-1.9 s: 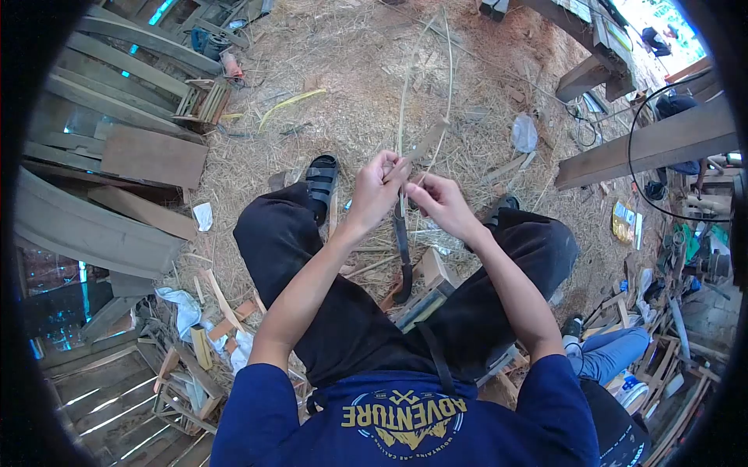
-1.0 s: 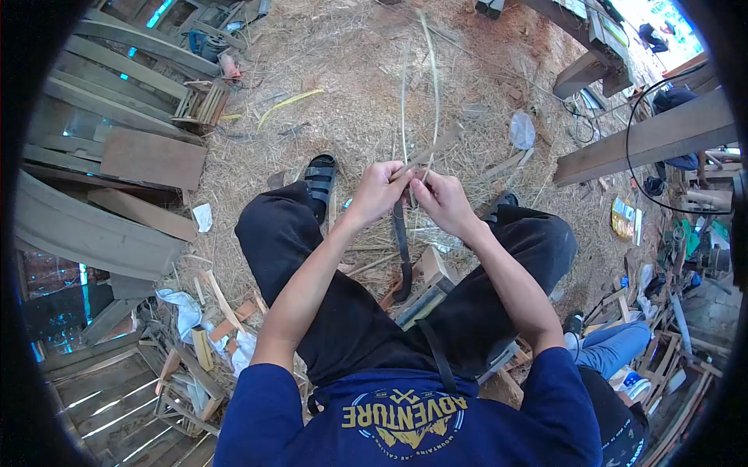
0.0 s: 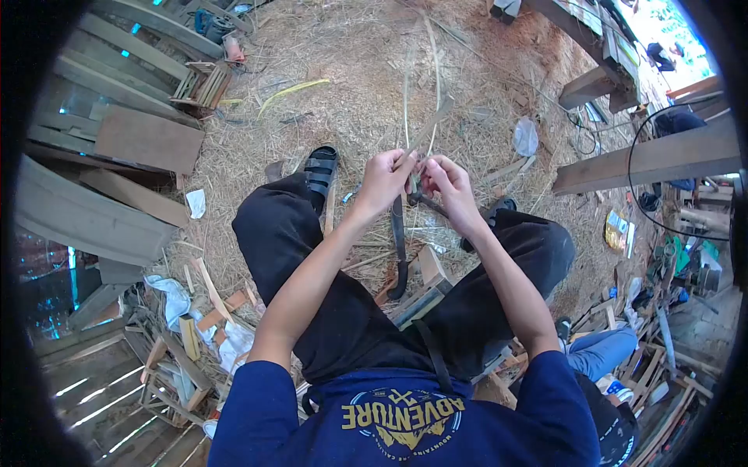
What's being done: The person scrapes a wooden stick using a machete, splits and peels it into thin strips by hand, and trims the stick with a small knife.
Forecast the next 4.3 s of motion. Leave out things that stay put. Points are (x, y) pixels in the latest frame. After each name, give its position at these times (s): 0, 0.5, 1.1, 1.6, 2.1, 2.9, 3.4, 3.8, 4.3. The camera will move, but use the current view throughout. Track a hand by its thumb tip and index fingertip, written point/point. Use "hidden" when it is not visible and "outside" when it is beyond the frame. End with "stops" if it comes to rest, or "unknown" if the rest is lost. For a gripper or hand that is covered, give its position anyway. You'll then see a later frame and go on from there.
flat wooden stick: (415, 144) (443, 165) (453, 177) (426, 162) (408, 167) (379, 141) (401, 154) (407, 152) (410, 159)
thin pale bamboo strips: (438, 84) (451, 90) (451, 89) (519, 71) (505, 86) (433, 134) (426, 168) (423, 178) (436, 156)
left hand: (415, 155)/(416, 171) (443, 169)/(433, 179) (450, 180)/(444, 186) (417, 171)/(410, 180) (403, 173)/(400, 168) (397, 151)/(397, 135) (422, 161)/(434, 169) (430, 152)/(434, 168) (429, 158)/(430, 174)
right hand: (430, 162)/(421, 170) (467, 149)/(460, 171) (468, 149)/(464, 177) (553, 142)/(542, 167) (497, 149)/(480, 150) (453, 179)/(447, 167) (447, 170)/(442, 159) (453, 157)/(451, 145) (444, 158)/(446, 142)

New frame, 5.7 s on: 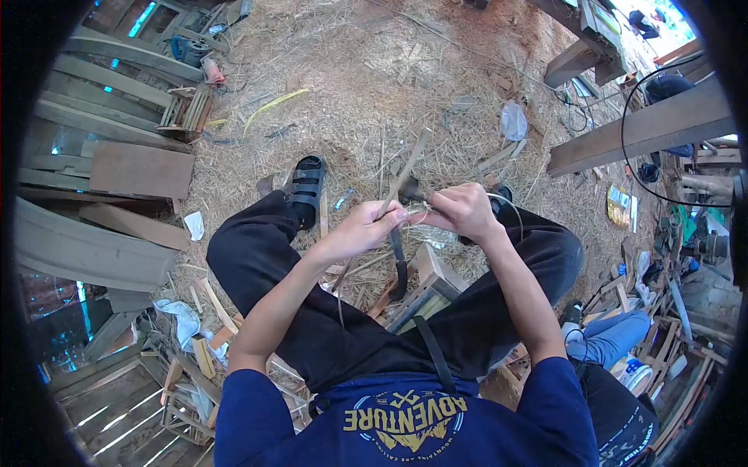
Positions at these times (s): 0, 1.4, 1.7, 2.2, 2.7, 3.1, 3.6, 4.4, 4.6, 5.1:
flat wooden stick: (390, 196) (378, 156) (387, 166) (379, 165) (362, 164) (365, 165) (364, 186) (378, 190) (379, 192) (358, 188)
thin pale bamboo strips: (415, 212) (401, 151) (410, 159) (427, 172) (449, 152) (429, 152) (387, 142) (424, 127) (408, 131) (371, 114)
left hand: (405, 212)/(402, 226) (400, 158)/(406, 162) (405, 169)/(409, 178) (394, 157)/(408, 162) (363, 144)/(378, 144) (366, 143)/(381, 157) (389, 159)/(387, 168) (401, 178)/(402, 181) (402, 175)/(403, 180) (378, 174)/(385, 179)
right hand: (420, 218)/(445, 209) (408, 135)/(407, 133) (422, 139)/(417, 151) (460, 129)/(451, 142) (452, 132)/(450, 139) (440, 135)/(436, 133) (400, 187)/(402, 179) (438, 186)/(427, 172) (423, 197)/(411, 186) (406, 205)/(388, 196)

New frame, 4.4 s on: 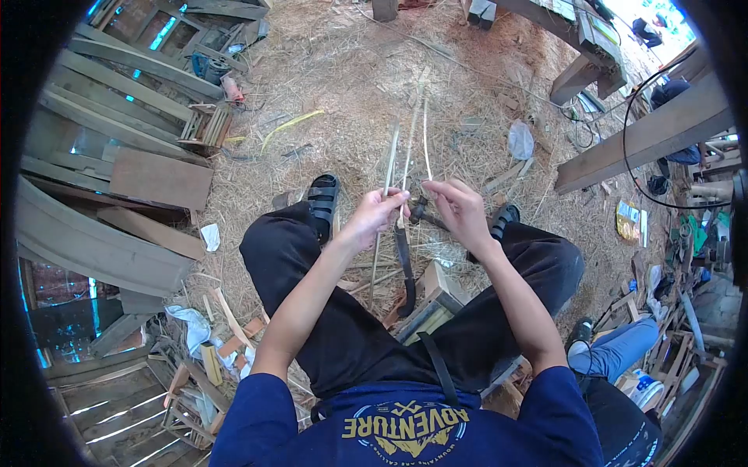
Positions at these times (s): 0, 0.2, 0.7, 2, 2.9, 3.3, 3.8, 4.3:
flat wooden stick: (383, 204) (384, 206) (364, 202) (258, 263) (255, 273) (254, 278) (248, 281) (255, 280)
thin pale bamboo strips: (425, 146) (410, 149) (376, 134) (302, 207) (262, 209) (267, 201) (255, 193) (255, 193)
left hand: (405, 194)/(406, 196) (405, 191)/(407, 196) (383, 190)/(390, 194) (245, 239)/(259, 236) (243, 259)/(249, 254) (246, 267)/(252, 263) stops
right hand: (438, 200)/(427, 187) (424, 211)/(413, 201) (407, 218)/(391, 209) (330, 250)/(332, 244) (279, 236)/(281, 233) (286, 230)/(284, 218) (283, 262)/(281, 249) (286, 260)/(282, 248)

